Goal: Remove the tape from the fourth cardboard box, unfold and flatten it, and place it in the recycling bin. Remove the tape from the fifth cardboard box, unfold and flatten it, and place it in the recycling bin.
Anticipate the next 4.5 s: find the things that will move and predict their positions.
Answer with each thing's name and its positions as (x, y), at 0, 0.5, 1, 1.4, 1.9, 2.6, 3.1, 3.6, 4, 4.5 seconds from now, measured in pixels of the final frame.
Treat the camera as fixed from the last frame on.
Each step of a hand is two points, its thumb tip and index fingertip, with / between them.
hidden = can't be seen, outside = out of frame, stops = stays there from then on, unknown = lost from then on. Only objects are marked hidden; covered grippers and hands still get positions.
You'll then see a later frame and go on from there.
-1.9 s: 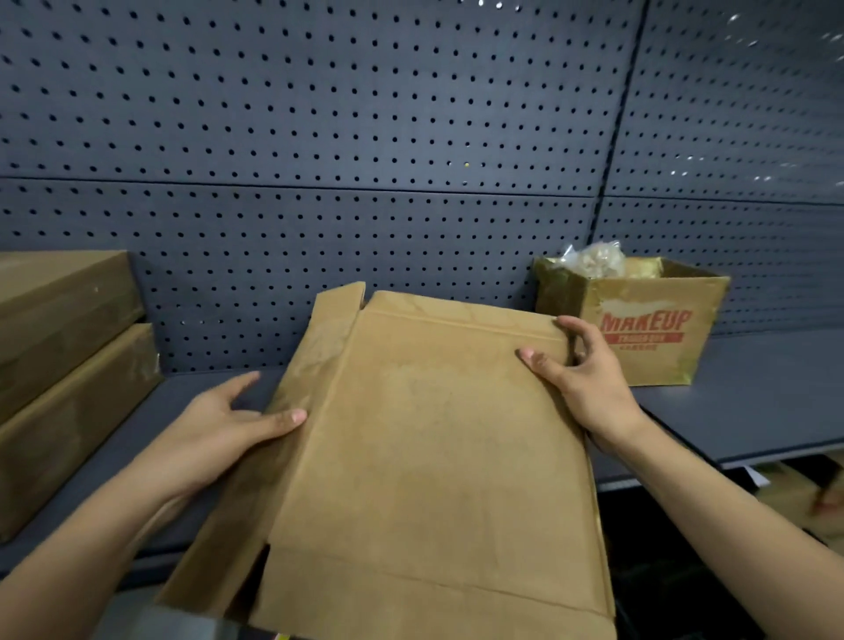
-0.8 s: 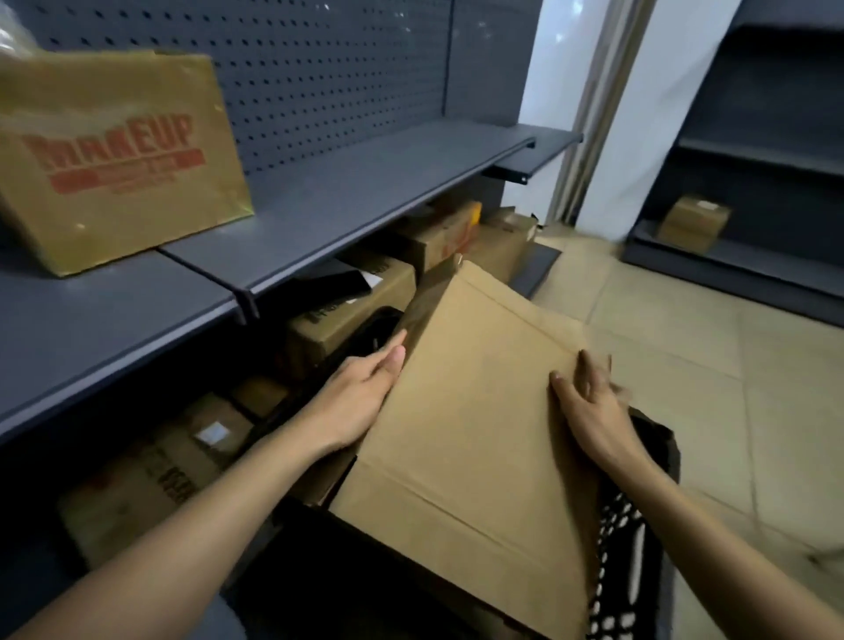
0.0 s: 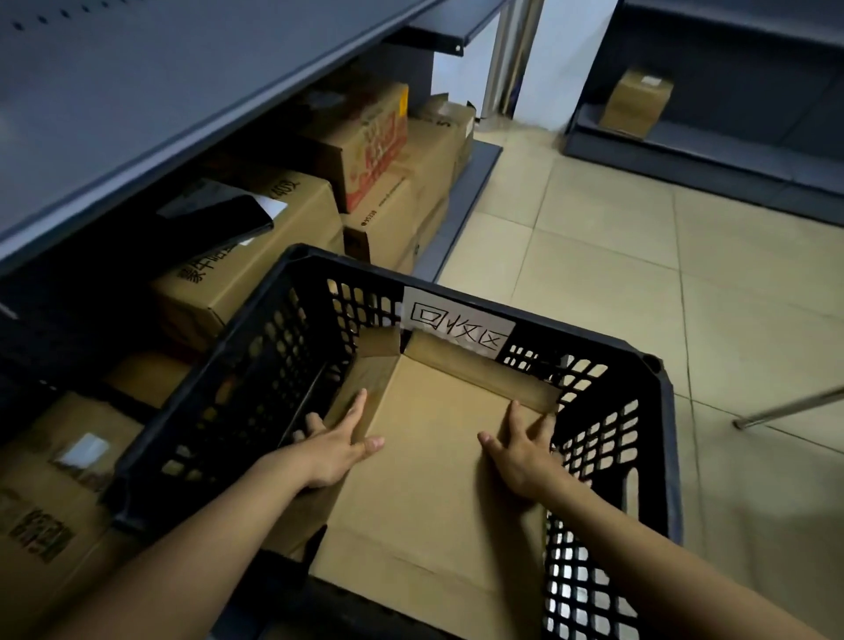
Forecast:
flattened cardboard box: (429, 482) (421, 480) (414, 467) (416, 469) (414, 464) hidden hidden hidden hidden hidden
left hand: (379, 431)/(357, 386) (372, 460)/(371, 406) (375, 494)/(399, 426) (387, 490)/(402, 431) (379, 445)/(369, 440) unknown
right hand: (481, 429)/(514, 398) (414, 465)/(442, 421) (411, 492)/(440, 428) (413, 504)/(440, 432) (413, 463)/(427, 426) unknown

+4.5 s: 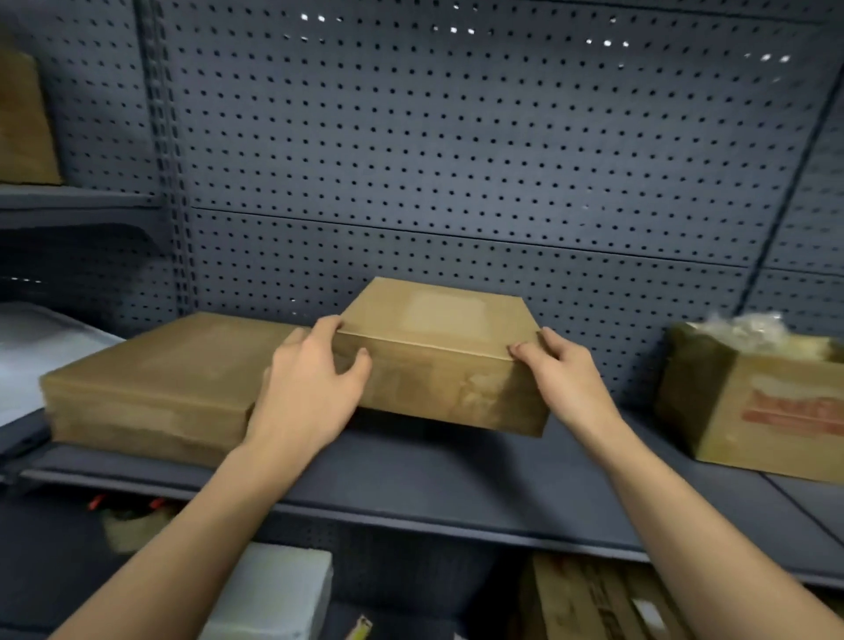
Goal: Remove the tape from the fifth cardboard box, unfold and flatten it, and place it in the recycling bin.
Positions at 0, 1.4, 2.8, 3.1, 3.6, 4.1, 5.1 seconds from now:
closed flat brown cardboard box: (442, 350) (480, 404) (484, 397) stops
left hand: (363, 345)/(345, 315) (511, 402)/(498, 375) stops
right hand: (513, 336)/(537, 318) (534, 470)/(567, 409) (555, 466)/(571, 415) (561, 466)/(569, 416) (553, 467)/(569, 416) (564, 477)/(588, 410) (565, 489)/(570, 507)

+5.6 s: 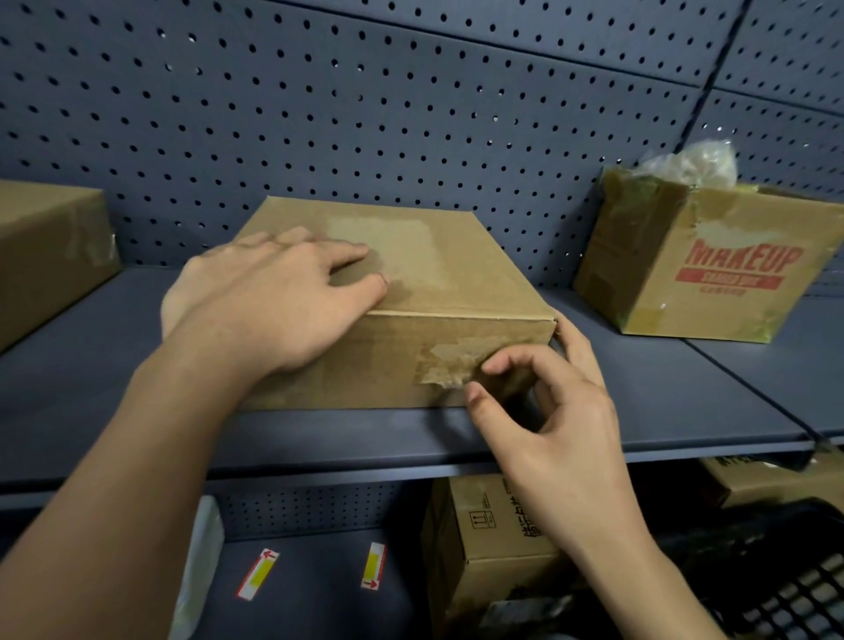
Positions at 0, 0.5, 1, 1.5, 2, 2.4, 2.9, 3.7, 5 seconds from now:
closed flat brown cardboard box: (389, 300) (390, 300) (389, 301) (391, 300) (392, 301) (390, 302) (388, 302) (385, 302) (373, 319)
strip of clear packing tape: (462, 379) (462, 383) (537, 392) (542, 396) (564, 387) (560, 378) (565, 355) (577, 317) (548, 315)
left hand: (393, 256)/(373, 230) (392, 257)/(373, 232) (400, 256)/(371, 232) (394, 255)/(372, 231) (399, 257)/(373, 232) (400, 260)/(372, 231) (394, 259)/(370, 231) (394, 260)/(370, 233) (369, 268)/(377, 246)
right hand: (465, 385)/(480, 378) (462, 394)/(455, 387) (539, 379)/(534, 392) (500, 396)/(550, 405) (558, 390)/(563, 381) (570, 367)/(554, 370) (553, 363)/(543, 324) (585, 302)/(570, 305) (524, 315)/(518, 291)

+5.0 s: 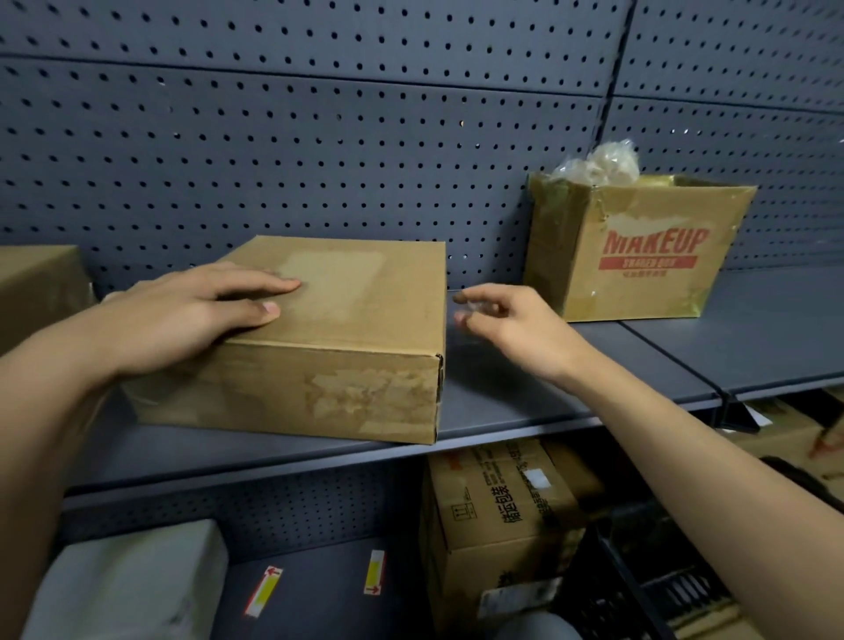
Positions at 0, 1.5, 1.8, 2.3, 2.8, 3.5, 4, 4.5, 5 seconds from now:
closed flat brown cardboard box: (303, 333) (315, 337) (316, 337) (320, 333) (313, 353) (263, 356) (228, 347) (208, 347) (208, 344)
strip of clear packing tape: (464, 313) (535, 282) (523, 274) (505, 276) (503, 304) (459, 325) (446, 341) (428, 346) (448, 333)
left hand: (283, 291)/(307, 271) (374, 311)/(311, 297) (375, 312)/(311, 297) (376, 310)/(346, 273) (337, 322)/(335, 290) (320, 307)/(334, 268) (376, 340)/(328, 278) (327, 351)/(312, 275) (298, 357)/(303, 277)
right hand: (452, 315)/(450, 295) (551, 278)/(543, 273) (542, 271)/(537, 256) (515, 259)/(543, 277) (531, 289)/(534, 276) (435, 362)/(443, 335) (437, 352)/(402, 333) (421, 346)/(389, 341) (414, 333)/(407, 342)

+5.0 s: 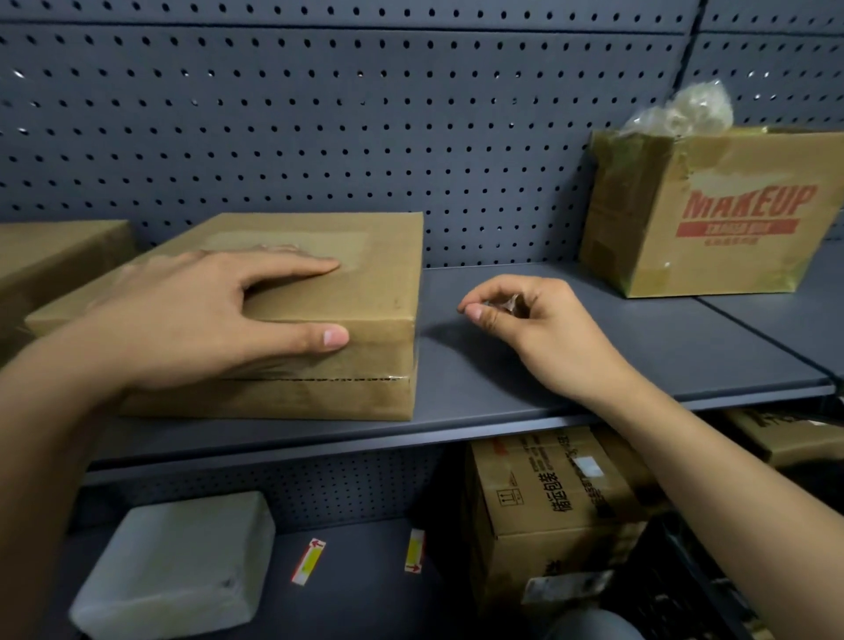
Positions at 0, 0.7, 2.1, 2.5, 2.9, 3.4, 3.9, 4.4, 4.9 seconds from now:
closed flat brown cardboard box: (257, 311) (270, 311) (277, 301) (271, 303) (267, 304) (279, 301) (276, 303) (270, 304) (254, 302)
strip of clear packing tape: (508, 306) (530, 275) (448, 293) (449, 292) (439, 290) (469, 284) (463, 275) (450, 311) (499, 345)
left hand: (353, 325)/(353, 242) (344, 326)/(350, 239) (345, 328)/(357, 233) (348, 327)/(356, 233) (345, 325)/(352, 234) (346, 327)/(357, 234) (347, 326)/(355, 236) (348, 323)/(355, 237) (361, 304)/(347, 234)
right hand: (468, 306)/(462, 315) (545, 263)/(530, 225) (431, 298)/(429, 290) (472, 305)/(456, 292) (439, 273)/(433, 286) (439, 287)/(444, 259) (430, 275)/(436, 264) (457, 313)/(423, 303) (446, 337)/(491, 360)

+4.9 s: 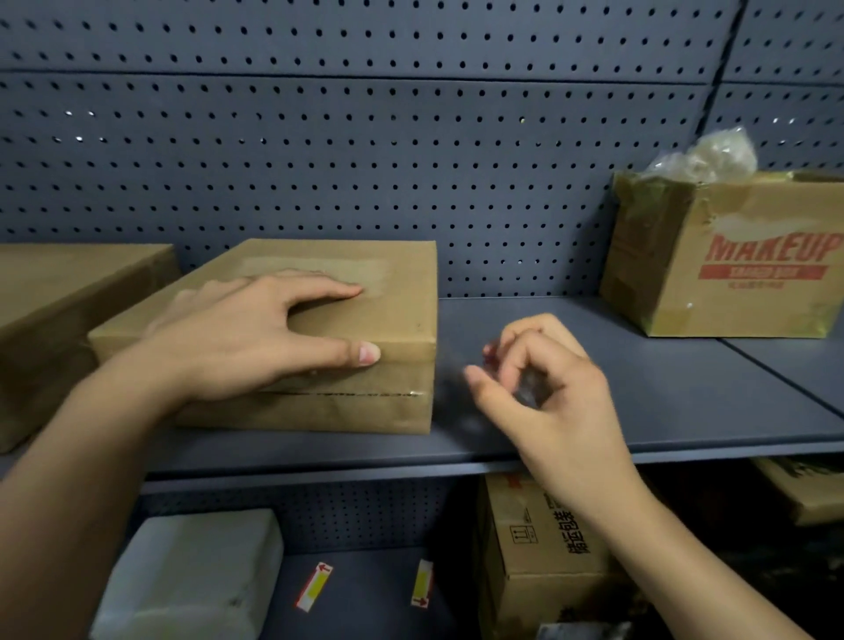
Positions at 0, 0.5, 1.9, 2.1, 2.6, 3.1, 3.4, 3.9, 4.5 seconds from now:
closed flat brown cardboard box: (287, 333) (277, 331) (300, 344) (315, 344) (317, 348) (310, 350) (302, 353) (291, 353) (278, 358)
strip of clear packing tape: (517, 383) (510, 379) (469, 373) (470, 382) (489, 394) (478, 393) (484, 393) (554, 402) (502, 397)
left hand: (387, 340)/(375, 269) (395, 328)/(363, 267) (358, 337)/(345, 283) (368, 335)/(352, 275) (396, 333)/(359, 277) (399, 333)/(353, 281) (403, 331)/(353, 288) (419, 319)/(346, 316) (304, 394)/(364, 312)
right hand: (465, 372)/(508, 398) (496, 368)/(525, 372) (476, 384)/(464, 376) (454, 382)/(457, 388) (457, 404)/(482, 411) (459, 406)/(478, 401) (470, 397)/(484, 400) (534, 406)/(554, 404) (521, 394)/(495, 390)

